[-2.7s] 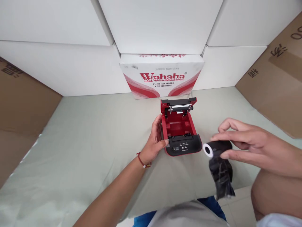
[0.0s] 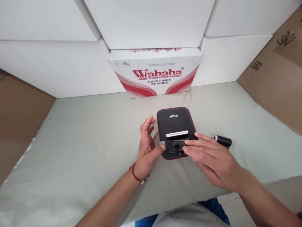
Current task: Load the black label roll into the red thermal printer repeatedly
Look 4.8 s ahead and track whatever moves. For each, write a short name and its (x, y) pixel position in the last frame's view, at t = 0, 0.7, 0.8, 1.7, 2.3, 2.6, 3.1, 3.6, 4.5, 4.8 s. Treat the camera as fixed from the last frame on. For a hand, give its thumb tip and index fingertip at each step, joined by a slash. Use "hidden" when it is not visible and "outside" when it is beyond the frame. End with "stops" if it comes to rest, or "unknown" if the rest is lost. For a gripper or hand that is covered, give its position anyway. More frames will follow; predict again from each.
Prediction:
black label roll: (223, 142) (223, 142) (223, 142) (223, 142) (223, 143) (222, 145) (187, 133) (176, 129) (180, 143) (180, 146)
black label roll: (178, 146) (178, 146) (178, 146) (229, 138) (201, 183) stops
left hand: (166, 145)/(152, 118) (165, 143)/(156, 115) (166, 143)/(157, 116) (166, 142)/(158, 116) (166, 142)/(159, 116) (166, 142)/(159, 116) (166, 142)/(159, 116) (182, 168)/(188, 157) (181, 159)/(188, 161) (180, 159)/(188, 159)
right hand: (196, 158)/(184, 153) (187, 143)/(179, 141) (181, 134)/(176, 133) (228, 141)/(224, 126) (225, 139)/(219, 135) (224, 141)/(217, 136) (192, 130)/(186, 123) (176, 123)/(170, 119) (191, 131)/(180, 126) (197, 137)/(187, 137)

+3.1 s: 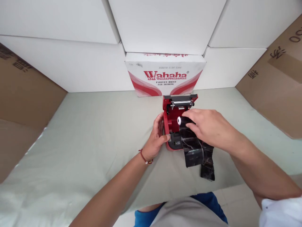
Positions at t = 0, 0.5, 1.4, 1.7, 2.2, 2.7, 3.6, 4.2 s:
black label roll: (189, 129) (178, 126) (182, 138) (182, 140) (183, 137) (181, 139) (180, 131) (227, 150)
red and black thermal printer's lid: (180, 102) (180, 102) (179, 115) (179, 118) (178, 117) (178, 102) stops
left hand: (170, 136)/(164, 113) (184, 160)/(191, 146) (183, 152)/(190, 153) (182, 151)/(189, 152) (178, 154)/(188, 149) (168, 136)/(157, 112) (170, 136)/(163, 115) (169, 136)/(163, 115)
right hand: (194, 126)/(188, 120) (179, 120)/(173, 117) (193, 125)/(184, 121) (198, 132)/(189, 132) (195, 132)/(186, 129) (198, 152)/(183, 146) (180, 121)/(179, 123) (228, 142)/(225, 140)

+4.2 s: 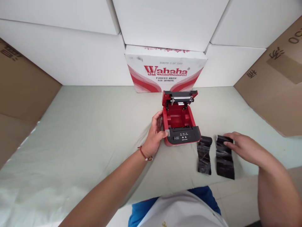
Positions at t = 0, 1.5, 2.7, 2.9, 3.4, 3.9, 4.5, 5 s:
black label roll: (225, 148) (230, 160) stops
black label roll: (204, 150) (178, 124) (183, 128) (183, 135) (183, 133) (183, 134) (179, 124) (188, 121)
red and black thermal printer's lid: (179, 98) (179, 98) (182, 109) (179, 114) (179, 114) (181, 99) stops
left hand: (170, 132)/(164, 111) (170, 133)/(164, 113) (182, 149)/(196, 143) (182, 148)/(198, 143) (178, 150)/(191, 142) (169, 133)/(158, 107) (170, 133)/(163, 110) (170, 133)/(163, 110)
right hand: (226, 139)/(224, 138) (183, 131)/(175, 128) (198, 112)/(188, 102) (196, 126)/(185, 123) (196, 127)/(185, 125) (201, 145)/(190, 135) (181, 118)/(179, 119) (189, 123)/(186, 118)

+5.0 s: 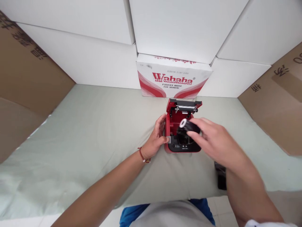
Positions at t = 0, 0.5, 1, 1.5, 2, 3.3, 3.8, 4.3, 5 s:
black label roll: (221, 175) (221, 175) (225, 160) (206, 159) (186, 137) (180, 135) (183, 143) stops
black label roll: (189, 129) (206, 171) stops
red and black thermal printer's lid: (184, 107) (184, 107) (184, 107) (184, 107) (184, 107) (182, 117) (182, 122) (183, 122) (186, 108)
left hand: (169, 139)/(165, 115) (170, 138)/(167, 115) (170, 139)/(167, 115) (169, 138)/(167, 115) (169, 138)/(167, 116) (178, 155)/(191, 155) (177, 153)/(187, 153) (162, 137)/(171, 127) (171, 138)/(160, 111)
right hand: (190, 130)/(187, 125) (221, 145)/(217, 140) (226, 150)/(221, 144) (207, 144)/(199, 139) (186, 126)/(178, 121) (197, 121)/(190, 112) (196, 136)/(187, 134) (196, 136)/(187, 135) (192, 160)/(187, 152)

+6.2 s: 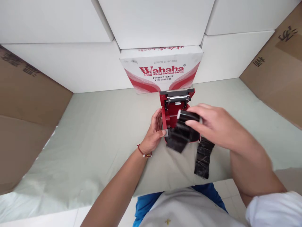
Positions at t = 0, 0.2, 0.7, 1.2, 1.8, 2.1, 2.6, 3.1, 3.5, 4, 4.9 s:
black label roll: (186, 124) (226, 131) (223, 154) stops
black label roll: (204, 155) (204, 155) (206, 148) (184, 127) (177, 123) (176, 127) (178, 124) (180, 124) (180, 135) (180, 133) (179, 136)
red and black thermal printer's lid: (177, 98) (177, 98) (177, 98) (177, 98) (177, 98) (177, 98) (177, 98) (177, 99) (179, 113) (178, 114) (177, 99)
left hand: (167, 131)/(162, 108) (167, 131)/(162, 108) (167, 131)/(162, 109) (167, 131)/(163, 109) (167, 131)/(162, 110) (167, 131)/(163, 112) (179, 149)/(186, 144) (178, 144)/(190, 143) (179, 145)/(192, 146) (177, 146)/(189, 143) (169, 134)/(157, 108)
right hand: (187, 120)/(184, 116) (224, 124)/(218, 120) (210, 144)/(205, 140) (188, 124)/(181, 116) (179, 115)/(173, 110) (184, 138)/(177, 134) (191, 149)/(184, 141) (192, 99)/(183, 86) (197, 128)/(187, 126) (195, 128)/(186, 125) (191, 149)/(184, 147)

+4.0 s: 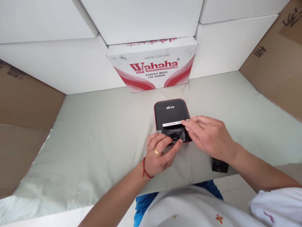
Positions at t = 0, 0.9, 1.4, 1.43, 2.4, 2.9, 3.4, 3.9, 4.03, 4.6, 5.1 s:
black label roll: (219, 165) (219, 165) (219, 165) (219, 165) (217, 142) (216, 137) (203, 132) (202, 141) (201, 144) (173, 123) (172, 121)
black label roll: (175, 134) (173, 136) (172, 123) (173, 123) (199, 151) stops
red and black thermal printer's lid: (171, 113) (171, 97) stops
left hand: (172, 147)/(184, 143) (163, 134)/(150, 108) (162, 134)/(156, 110) (161, 134)/(156, 109) (161, 132)/(156, 110) (161, 133)/(156, 110) (160, 133)/(156, 109) (160, 132)/(156, 109) (159, 132)/(156, 110) (160, 133)/(156, 111) (171, 147)/(174, 135)
right hand: (189, 127)/(181, 124) (185, 149)/(178, 148) (174, 114)/(172, 117) (175, 114)/(173, 117) (219, 131)/(215, 129) (218, 131)/(213, 126) (204, 127)/(199, 121) (201, 134)/(198, 129) (201, 136)/(198, 131) (173, 117)/(171, 110) (174, 112)/(170, 105)

